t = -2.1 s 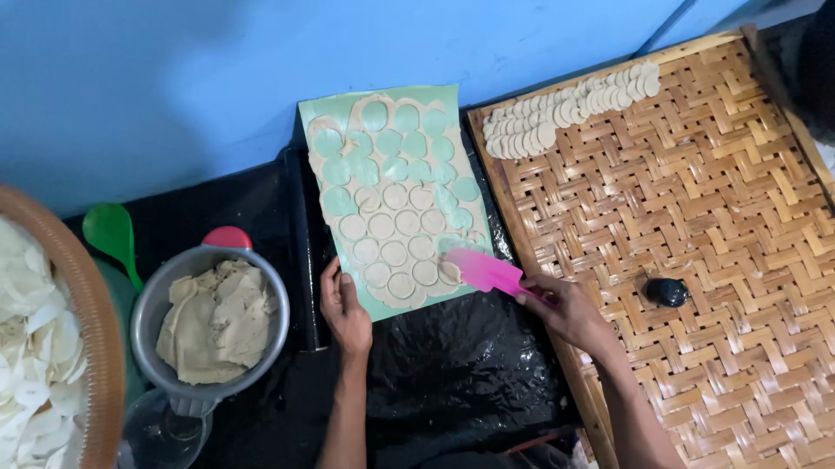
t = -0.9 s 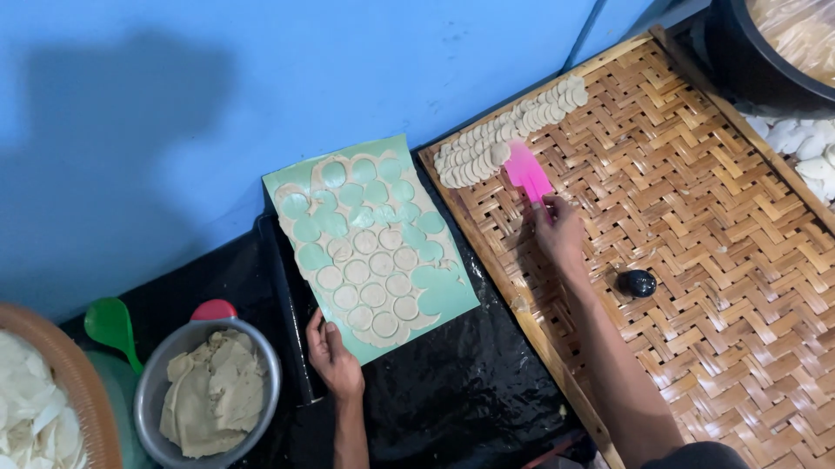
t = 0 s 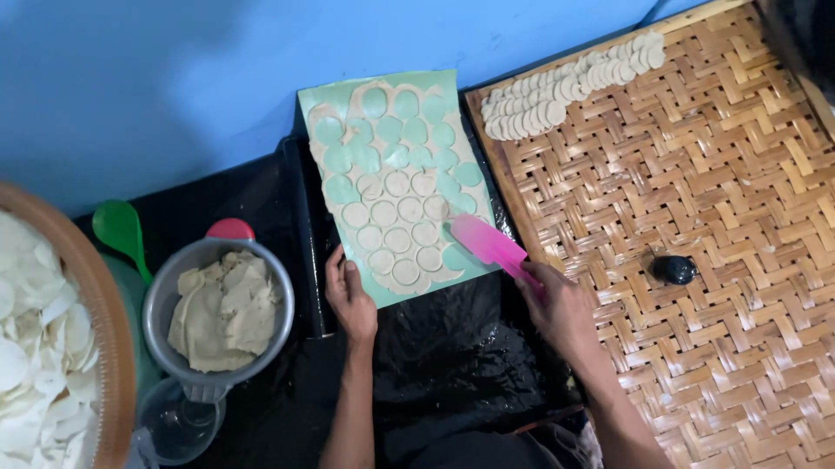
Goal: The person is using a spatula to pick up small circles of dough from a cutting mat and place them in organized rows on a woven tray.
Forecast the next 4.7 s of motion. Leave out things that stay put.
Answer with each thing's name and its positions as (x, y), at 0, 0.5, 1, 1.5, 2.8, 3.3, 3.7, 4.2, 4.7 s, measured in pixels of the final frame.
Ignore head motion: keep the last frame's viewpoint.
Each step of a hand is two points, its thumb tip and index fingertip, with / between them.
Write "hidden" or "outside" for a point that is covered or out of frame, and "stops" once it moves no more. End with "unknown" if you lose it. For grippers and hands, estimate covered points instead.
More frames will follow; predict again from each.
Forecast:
pink spatula: (491, 245) (482, 236) (492, 223) (483, 220) (545, 183) (591, 140) (604, 141) (483, 227) (469, 258)
small dough circle: (436, 208) (436, 208) (436, 208) (436, 208) (514, 153) (566, 112) (558, 113) stops
right hand: (519, 284)/(524, 267) (506, 269)/(513, 255) (514, 258)/(524, 248) (506, 253)/(511, 239) (553, 224)/(548, 222) (595, 176)/(601, 173) (607, 176)/(615, 174) (511, 258)/(517, 245) (502, 289)/(504, 274)

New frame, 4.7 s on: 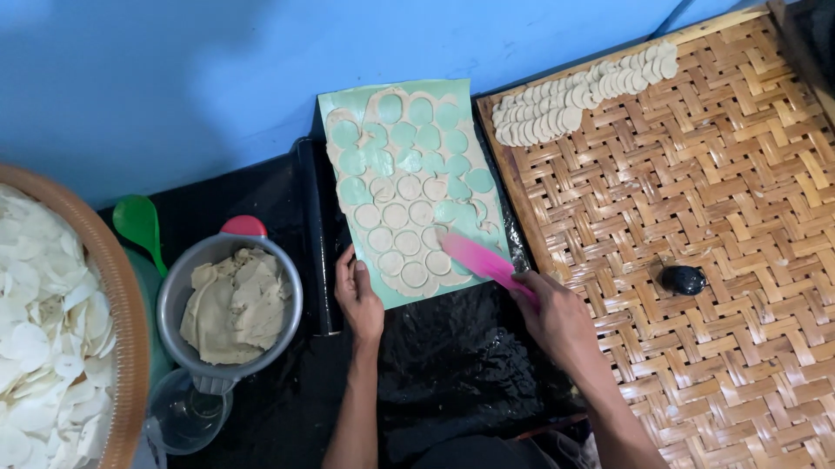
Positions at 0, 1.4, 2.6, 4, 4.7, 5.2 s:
pink spatula: (481, 261) (492, 243) (474, 249) (623, 142) (486, 250) (480, 264)
small dough circle: (434, 238) (434, 238) (436, 238) (593, 112) (578, 117) (578, 117)
right hand: (514, 293)/(516, 278) (523, 276)/(530, 264) (500, 274)/(509, 271) (624, 175)/(634, 179) (518, 280)/(524, 267) (513, 288)/(519, 273)

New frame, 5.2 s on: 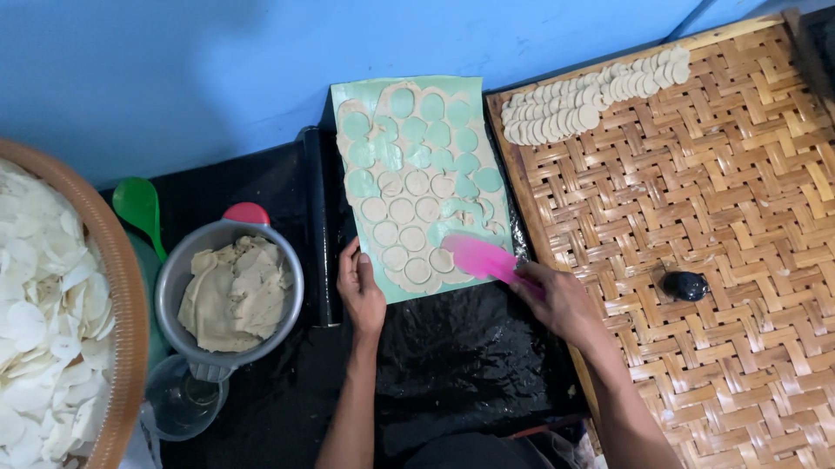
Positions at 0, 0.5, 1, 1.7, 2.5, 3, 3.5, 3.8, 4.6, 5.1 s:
pink spatula: (484, 259) (495, 246) (636, 148) (639, 141) (505, 224) (465, 277) (465, 278) (468, 263) (459, 265) (471, 260)
small dough circle: (442, 261) (456, 231) (610, 115) (594, 105) stops
dough scrap strip: hidden hidden hidden hidden (450, 270) (435, 271) (438, 270) (450, 259) (464, 233) (464, 233)
right hand: (516, 284)/(523, 270) (526, 279)/(519, 278) (631, 184)/(637, 187) (640, 173)/(646, 176) (531, 260)/(539, 249) (503, 305)/(504, 292) (502, 303)/(501, 294) (501, 293)/(502, 283) (494, 294)/(494, 281) (501, 289)/(508, 276)

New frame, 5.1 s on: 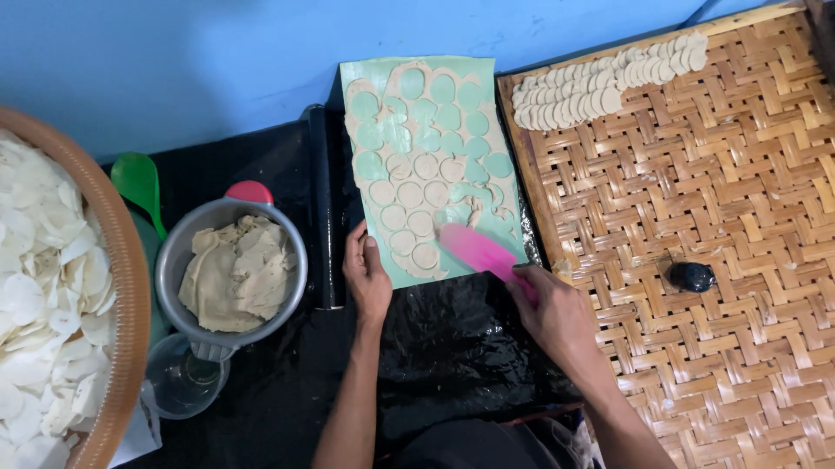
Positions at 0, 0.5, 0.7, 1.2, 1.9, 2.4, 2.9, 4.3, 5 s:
pink spatula: (481, 253) (465, 259) (465, 261) (572, 195) (664, 131) (653, 133) (458, 246) (481, 229) (668, 130)
small dough circle: (425, 257) (425, 257) (423, 256) (543, 165) (638, 99) (626, 104) (626, 104) (626, 104) hidden
small dough circle: (403, 244) (403, 244) (403, 244) (403, 244) (403, 244) (403, 244) (403, 244) (452, 208) (642, 96)
right hand: (511, 283)/(518, 271) (495, 283)/(503, 276) (497, 288)/(501, 282) (579, 239)/(575, 239) (659, 169)/(665, 171) (652, 184)/(663, 176) (488, 282)/(494, 268) (505, 270)/(499, 269) (663, 168)/(666, 169)

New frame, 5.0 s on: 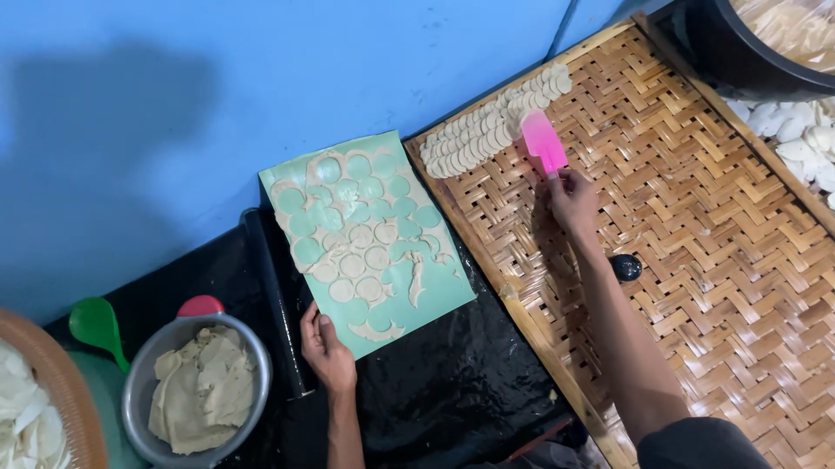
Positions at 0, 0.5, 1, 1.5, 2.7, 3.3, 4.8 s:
pink spatula: (544, 143) (556, 142) (415, 275) (401, 311) (405, 299) (403, 295) (402, 289)
right hand: (553, 175)/(557, 174) (565, 172)/(574, 168) (451, 300)/(452, 285) (438, 334)/(437, 321) (436, 327)/(440, 315) (435, 324)/(439, 310) (435, 309)/(438, 300)

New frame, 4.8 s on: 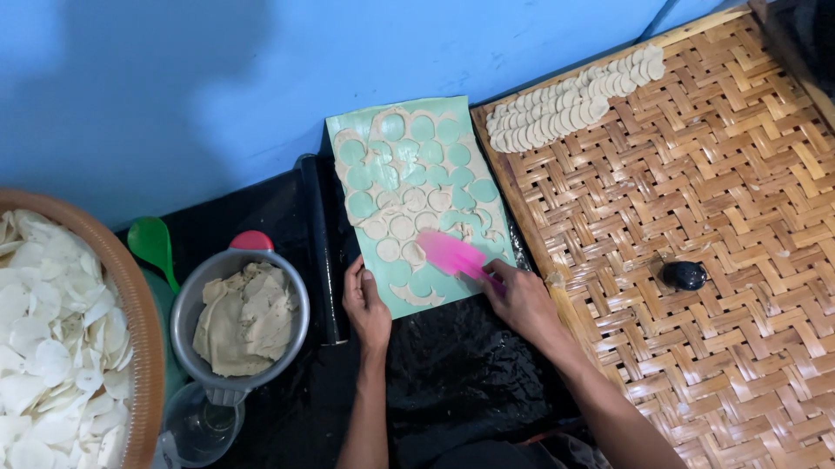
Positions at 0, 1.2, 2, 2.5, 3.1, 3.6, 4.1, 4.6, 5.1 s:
pink spatula: (455, 255) (469, 266) (474, 281) (476, 265) (548, 201) (655, 120) (660, 123) (491, 228) (440, 248)
small dough circle: (414, 253) (428, 260) (429, 259) (429, 259) (517, 175) (630, 86) (620, 96) stops
right hand: (486, 281)/(489, 272) (495, 297)/(498, 290) (509, 307)/(506, 293) (506, 293)/(516, 287) (565, 240)/(566, 241) (653, 157)/(665, 157) (666, 161)/(680, 155) (520, 263)/(526, 250) (468, 281)/(474, 268)

